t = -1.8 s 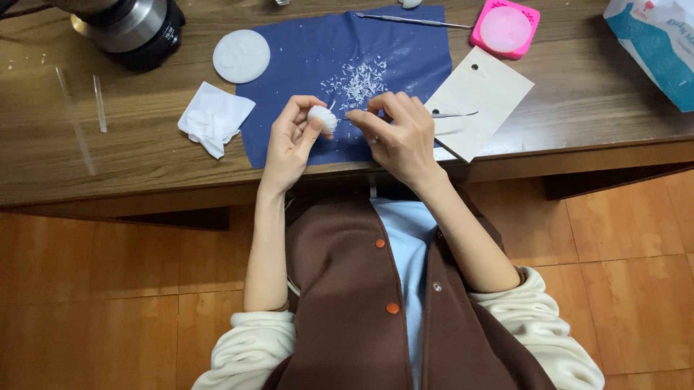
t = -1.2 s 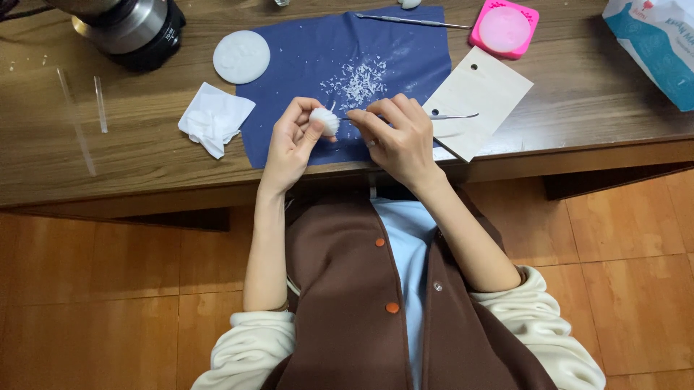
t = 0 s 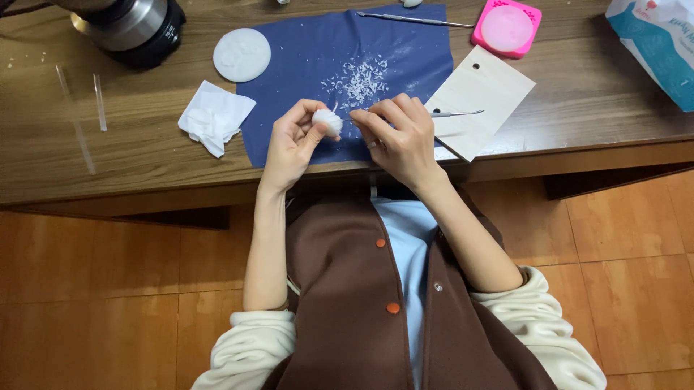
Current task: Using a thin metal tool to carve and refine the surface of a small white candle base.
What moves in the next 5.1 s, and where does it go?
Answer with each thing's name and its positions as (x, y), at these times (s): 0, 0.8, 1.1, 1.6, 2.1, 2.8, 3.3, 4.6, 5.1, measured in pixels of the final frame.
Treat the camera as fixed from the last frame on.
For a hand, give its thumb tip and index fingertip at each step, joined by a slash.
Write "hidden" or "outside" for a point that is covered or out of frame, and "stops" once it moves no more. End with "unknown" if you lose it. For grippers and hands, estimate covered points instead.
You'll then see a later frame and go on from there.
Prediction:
right hand: (362, 113)/(355, 120) (358, 115)/(354, 121) (359, 116)/(354, 121) (358, 116)/(353, 123) (355, 116)/(354, 123) (356, 117)/(355, 125) (355, 117)/(356, 124) (357, 108)/(369, 114) (371, 112)/(363, 115)

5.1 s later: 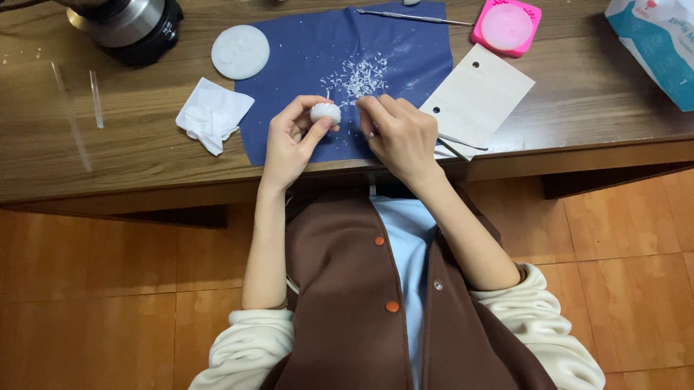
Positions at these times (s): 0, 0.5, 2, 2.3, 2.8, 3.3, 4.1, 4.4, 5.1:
small white candle with wick: (325, 114) (326, 114) (326, 120) (331, 124) (334, 125) (335, 125) (330, 119) (318, 114) (326, 122)
thin metal carving tool: (418, 128) (414, 124) (404, 133) (407, 134) (407, 135) (407, 136) (408, 137) (405, 128) (405, 134)
left hand: (331, 117)/(332, 103) (330, 117)/(332, 104) (324, 117)/(333, 111) (332, 121)/(339, 117) (338, 123)/(344, 120) (339, 122)/(344, 121) (333, 119)/(336, 113) (316, 111)/(328, 99) (329, 123)/(334, 112)
right hand: (372, 110)/(364, 113) (373, 100)/(363, 86) (365, 122)/(356, 123) (364, 123)/(353, 125) (364, 124)/(354, 126) (364, 125)/(354, 127) (364, 126)/(365, 131) (367, 114)/(362, 114) (369, 124)/(355, 129)

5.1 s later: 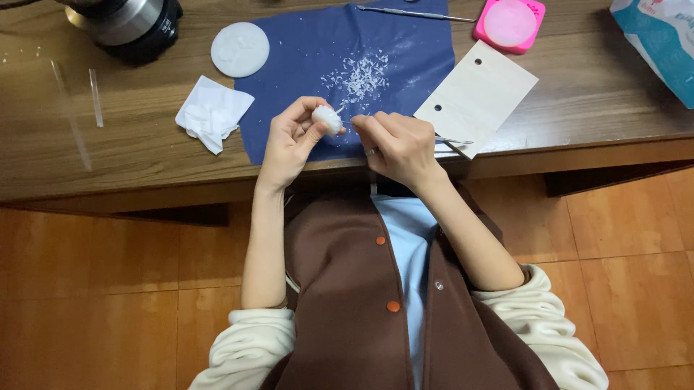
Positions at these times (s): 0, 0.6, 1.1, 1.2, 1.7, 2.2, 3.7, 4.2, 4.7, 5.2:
small white candle with wick: (326, 120) (325, 122) (329, 124) (329, 125) (332, 125) (341, 127) (326, 119) (329, 122) stops
left hand: (329, 121)/(334, 110) (322, 119)/(333, 111) (329, 122)/(336, 116) (330, 122)/(336, 118) (334, 123)/(340, 117) (347, 128)/(349, 117) (324, 118)/(327, 110) (330, 121)/(333, 115) (334, 122)/(337, 117) (337, 123)/(341, 117)

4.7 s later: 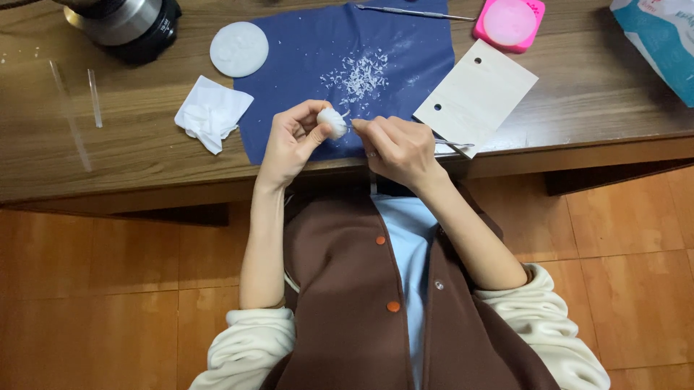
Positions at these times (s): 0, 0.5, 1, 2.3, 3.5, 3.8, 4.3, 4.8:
small white candle with wick: (332, 122) (334, 124) (336, 125) (325, 90) (328, 85) (330, 91) (325, 100) (327, 106)
thin metal carving tool: (408, 135) (407, 135) (403, 136) (458, 91) (421, 102) (401, 96) (411, 106) (405, 110)
left hand: (334, 122)/(336, 117) (337, 123)/(340, 117) (344, 130)/(342, 118) (314, 81)/(330, 69) (337, 98)/(333, 68) (339, 104)/(335, 74) (349, 113)/(339, 79) (352, 111)/(345, 98)
right hand: (375, 126)/(358, 132) (373, 125)/(354, 129) (370, 124)/(354, 135) (394, 81)/(395, 80) (384, 92)/(369, 83) (383, 92)/(358, 84) (368, 103)/(368, 101) (368, 108)/(367, 107)

